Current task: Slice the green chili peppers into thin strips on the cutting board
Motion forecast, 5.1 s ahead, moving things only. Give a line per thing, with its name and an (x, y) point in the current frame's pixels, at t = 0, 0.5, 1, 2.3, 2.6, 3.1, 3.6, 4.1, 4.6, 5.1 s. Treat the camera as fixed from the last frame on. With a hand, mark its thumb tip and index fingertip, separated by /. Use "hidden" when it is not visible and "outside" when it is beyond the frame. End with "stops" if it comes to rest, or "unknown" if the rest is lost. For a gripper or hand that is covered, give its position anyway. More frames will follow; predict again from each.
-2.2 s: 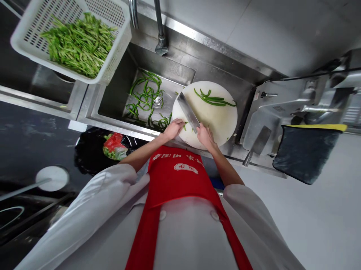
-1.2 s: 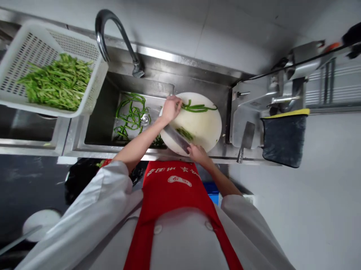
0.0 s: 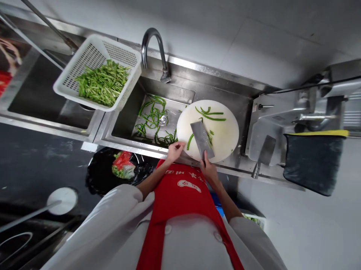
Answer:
steel cleaver: (202, 140) (195, 145) (199, 143) (206, 149) (218, 153) (207, 152) (212, 146) (212, 140) (214, 139) (209, 141)
long hooked green chili pepper: (191, 139) (191, 139) (191, 139) (174, 123) (186, 111) (146, 128) (125, 149) (201, 137) stops
left hand: (183, 144)/(183, 144) (160, 133)/(161, 134) (169, 133)/(170, 135) (170, 134)/(170, 132) (186, 127)/(187, 123) (147, 140)/(145, 136) (124, 159)/(127, 158) (194, 134)/(197, 131) (199, 137)/(199, 137) (204, 141)/(205, 140)
right hand: (201, 162)/(206, 153) (194, 166)/(197, 157) (195, 162)/(200, 153) (211, 168)/(208, 165) (219, 177)/(217, 174) (213, 173)/(211, 166) (214, 163)/(217, 168) (216, 156)/(216, 156) (220, 155)/(220, 156) (215, 157)/(215, 158)

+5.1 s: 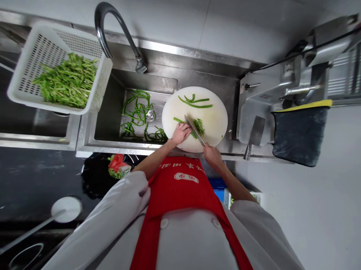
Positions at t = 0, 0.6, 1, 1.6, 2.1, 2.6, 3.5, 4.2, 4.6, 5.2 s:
steel cleaver: (195, 130) (191, 125) (191, 125) (189, 121) (188, 121) (187, 121) (185, 123) (183, 124) (182, 123) (180, 123)
long hooked green chili pepper: (186, 126) (184, 125) (182, 124) (182, 123) (181, 122) (182, 123) (179, 122) (176, 120) (176, 120) (171, 118)
left hand: (191, 132)/(192, 131) (190, 131)/(192, 131) (190, 131)/(191, 131) (186, 127)/(187, 127) (185, 126)/(187, 127) (181, 123)/(183, 124) (177, 121)/(179, 122) (177, 122)/(179, 122) (174, 120)/(177, 120) (172, 120)/(174, 120)
right hand: (203, 146)/(204, 147) (200, 141)/(202, 142) (199, 140)/(200, 141) (197, 138)/(198, 138) (195, 138)/(196, 138) (194, 137)/(195, 138) (193, 138)/(194, 139) (192, 138)/(193, 138) stops

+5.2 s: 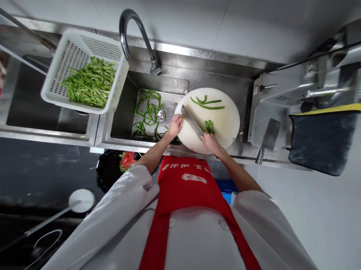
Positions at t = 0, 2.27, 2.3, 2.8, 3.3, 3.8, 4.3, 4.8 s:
steel cleaver: (192, 122) (199, 140) (199, 140) (186, 140) (190, 144) (193, 142) (190, 140) (194, 139)
long curved green chili pepper: (207, 107) (188, 135) (186, 135) (172, 131) stops
left hand: (184, 120)/(186, 120) (183, 135)/(186, 132) (182, 135)/(185, 132) (145, 163)/(149, 160) (134, 171)/(138, 168) (129, 174)/(133, 171) (134, 171)/(138, 168) (136, 170)/(140, 167)

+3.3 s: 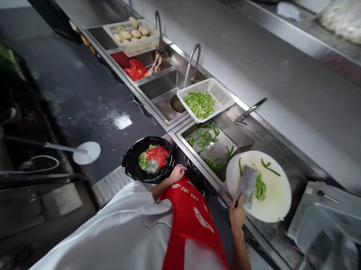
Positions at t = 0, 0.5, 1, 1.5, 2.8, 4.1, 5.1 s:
steel cleaver: (248, 187) (250, 188) (249, 184) (252, 186) (264, 190) (261, 187) (260, 179)
long curved green chili pepper: (240, 167) (240, 167) (240, 167) (240, 167) (244, 174) (254, 169) (255, 168)
left hand: (183, 171)/(188, 171) (175, 169)/(179, 169) (179, 170)/(182, 170) (180, 171)/(183, 170) (244, 177)/(245, 176) (255, 186)/(254, 186) (255, 184)/(254, 186)
right hand: (235, 198)/(243, 195) (237, 200)/(245, 198) (236, 195)/(244, 193) (238, 199)/(246, 196) (267, 213)/(261, 206) (269, 210)/(266, 211) (262, 196)/(258, 198)

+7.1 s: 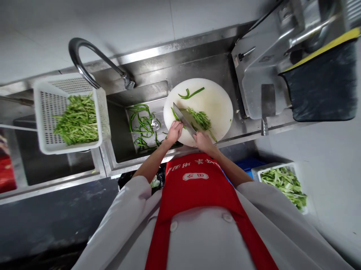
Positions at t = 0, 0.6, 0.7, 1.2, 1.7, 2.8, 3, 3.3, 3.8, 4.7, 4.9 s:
steel cleaver: (184, 120) (188, 122) (185, 119) (186, 118) (185, 120) (188, 120) (187, 117) (187, 119) (189, 129) (185, 131) (184, 131)
long curved green chili pepper: (177, 117) (178, 118) (179, 118) (178, 118) (177, 117) (182, 122) (182, 119) (183, 122) hidden hidden hidden
slender green chili pepper: (196, 92) (196, 92) (196, 92) (196, 92) (196, 92) (196, 92) (196, 92) (196, 92) (196, 91) (154, 144) (159, 146)
left hand: (183, 127)/(185, 126) (185, 127)/(187, 126) (185, 127)/(187, 126) (182, 124)/(184, 124) (182, 124)/(184, 124) (181, 122)/(183, 122) (176, 119)/(178, 118) (181, 119)/(182, 120) (197, 87)/(194, 92) (157, 142)/(160, 138) (153, 149)/(157, 145)
right hand: (194, 135)/(195, 136) (197, 137)/(198, 138) (196, 137)/(196, 137) (195, 132)/(198, 134) (194, 133)/(195, 135) (197, 132)/(200, 134) (197, 133)/(199, 135) (196, 133)/(198, 134) (199, 139)/(201, 141) unknown

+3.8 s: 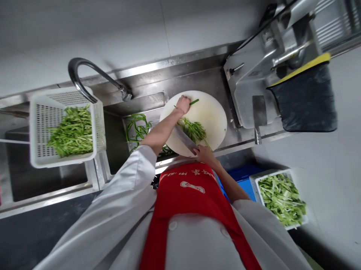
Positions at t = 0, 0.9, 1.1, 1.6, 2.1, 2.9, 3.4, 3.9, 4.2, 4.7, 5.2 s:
steel cleaver: (185, 140) (181, 141) (180, 141) (186, 141) (187, 142) (192, 140) (188, 134) (182, 132) (178, 133) stops
slender green chili pepper: (191, 103) (149, 156) (153, 157) (165, 139) (172, 140) (179, 135) (179, 134) (172, 133) stops
left hand: (192, 99)/(190, 103) (153, 153)/(156, 149) (149, 159)/(154, 156) (151, 157)/(156, 153) (157, 149)/(159, 147) (185, 138)/(186, 137) (185, 139)/(187, 139) (179, 137)/(182, 136) (179, 136)/(182, 135) (174, 133)/(176, 132) (172, 133)/(175, 132)

